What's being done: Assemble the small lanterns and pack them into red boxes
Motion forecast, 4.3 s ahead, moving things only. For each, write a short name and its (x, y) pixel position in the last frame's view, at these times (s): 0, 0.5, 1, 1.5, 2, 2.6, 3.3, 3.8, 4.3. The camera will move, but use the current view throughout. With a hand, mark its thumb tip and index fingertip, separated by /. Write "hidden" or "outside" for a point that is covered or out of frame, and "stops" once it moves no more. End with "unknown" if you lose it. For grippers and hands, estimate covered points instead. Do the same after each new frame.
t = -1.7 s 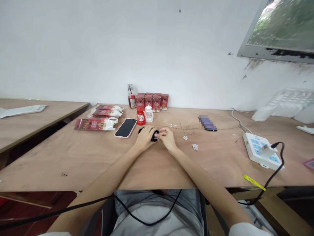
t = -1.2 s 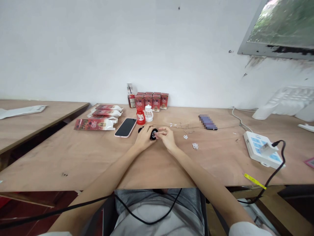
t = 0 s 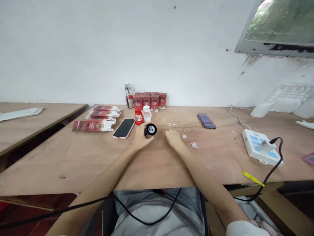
left hand: (151, 136)/(150, 124) (152, 138)/(154, 126) (151, 137)/(153, 126) (152, 138)/(155, 128) (153, 138)/(156, 128) (152, 139)/(157, 129) (152, 139)/(157, 129) (151, 137)/(153, 126) (151, 137)/(154, 126)
right hand: (171, 135)/(167, 135) (162, 123)/(162, 127) (165, 122)/(167, 125) (161, 125)/(162, 124) (156, 132)/(154, 134) (156, 132)/(156, 133) (157, 133)/(155, 134) (168, 137)/(168, 131) (169, 139)/(167, 136)

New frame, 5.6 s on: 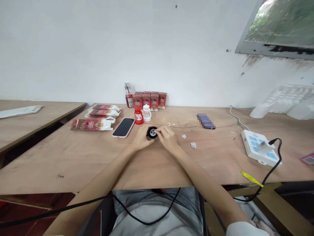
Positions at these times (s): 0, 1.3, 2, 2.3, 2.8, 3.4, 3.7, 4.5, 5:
small white battery cover: (184, 136) (184, 136) (184, 136) (179, 135) (172, 133) (171, 133) (171, 131) (152, 131) (153, 132)
left hand: (152, 138)/(155, 128) (152, 133)/(150, 123) (153, 133)/(149, 126) (154, 134)/(150, 127) (154, 135)/(151, 127) (154, 135)/(151, 126) (154, 135)/(151, 127) (154, 136)/(153, 125) (154, 137)/(154, 126)
right hand: (156, 131)/(155, 133) (155, 135)/(150, 128) (171, 131)/(169, 124) (174, 136)/(178, 133) (179, 132)/(176, 131) (171, 134)/(168, 134) (171, 133)/(169, 132) (156, 132)/(154, 135) (157, 133)/(154, 136)

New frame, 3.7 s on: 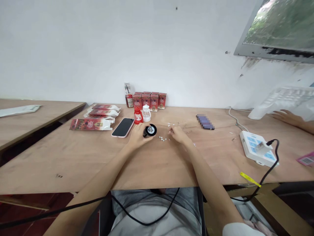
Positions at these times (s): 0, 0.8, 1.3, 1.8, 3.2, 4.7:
small white battery cover: (171, 131) (152, 131) (152, 132) (153, 133) (150, 127) (154, 132)
right hand: (170, 133)/(168, 132) (156, 133)/(154, 135) (156, 134)/(153, 136) (153, 135)/(158, 125) (169, 129)/(169, 128) (158, 131)/(155, 133)

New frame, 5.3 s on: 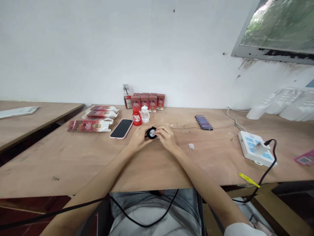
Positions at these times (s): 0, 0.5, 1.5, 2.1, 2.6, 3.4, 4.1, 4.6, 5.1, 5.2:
small black lantern: (151, 133) (152, 134) (152, 134) (152, 134) (152, 134) (143, 127) (143, 130) (145, 132) stops
left hand: (154, 138)/(154, 127) (155, 139)/(155, 128) (155, 140)/(154, 129) (155, 139)/(154, 129) (154, 139)/(154, 132) (134, 125)/(136, 124) (138, 128)/(139, 127) (141, 127)/(138, 126) stops
right hand: (156, 133)/(154, 135) (157, 132)/(154, 134) (156, 132)/(154, 134) (155, 132)/(155, 134) (155, 131)/(158, 132) (179, 130)/(178, 126) (174, 123)/(171, 121) (160, 127)/(160, 129) stops

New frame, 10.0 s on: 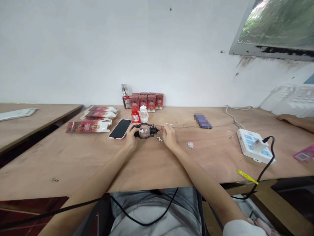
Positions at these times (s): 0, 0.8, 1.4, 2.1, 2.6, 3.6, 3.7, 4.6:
small black lantern: (145, 131) (152, 131) (149, 129) (144, 127) (144, 129) stops
flattened red packaging box: (88, 127) (88, 127) (88, 127) (88, 127) (88, 127) (86, 126) (89, 123) (108, 114)
left hand: (138, 129)/(139, 126) (150, 131)/(147, 127) (153, 135)/(149, 128) (142, 129)/(139, 125) (148, 140)/(143, 124) (105, 128)/(101, 118) (107, 125)/(101, 115) (127, 124)/(122, 119)
right hand: (164, 128)/(157, 127) (168, 124)/(167, 126) (156, 130)/(155, 130) (171, 130)/(166, 124) (165, 132)/(163, 128) (165, 133)/(163, 129) (165, 133)/(163, 129) (159, 137)/(151, 131)

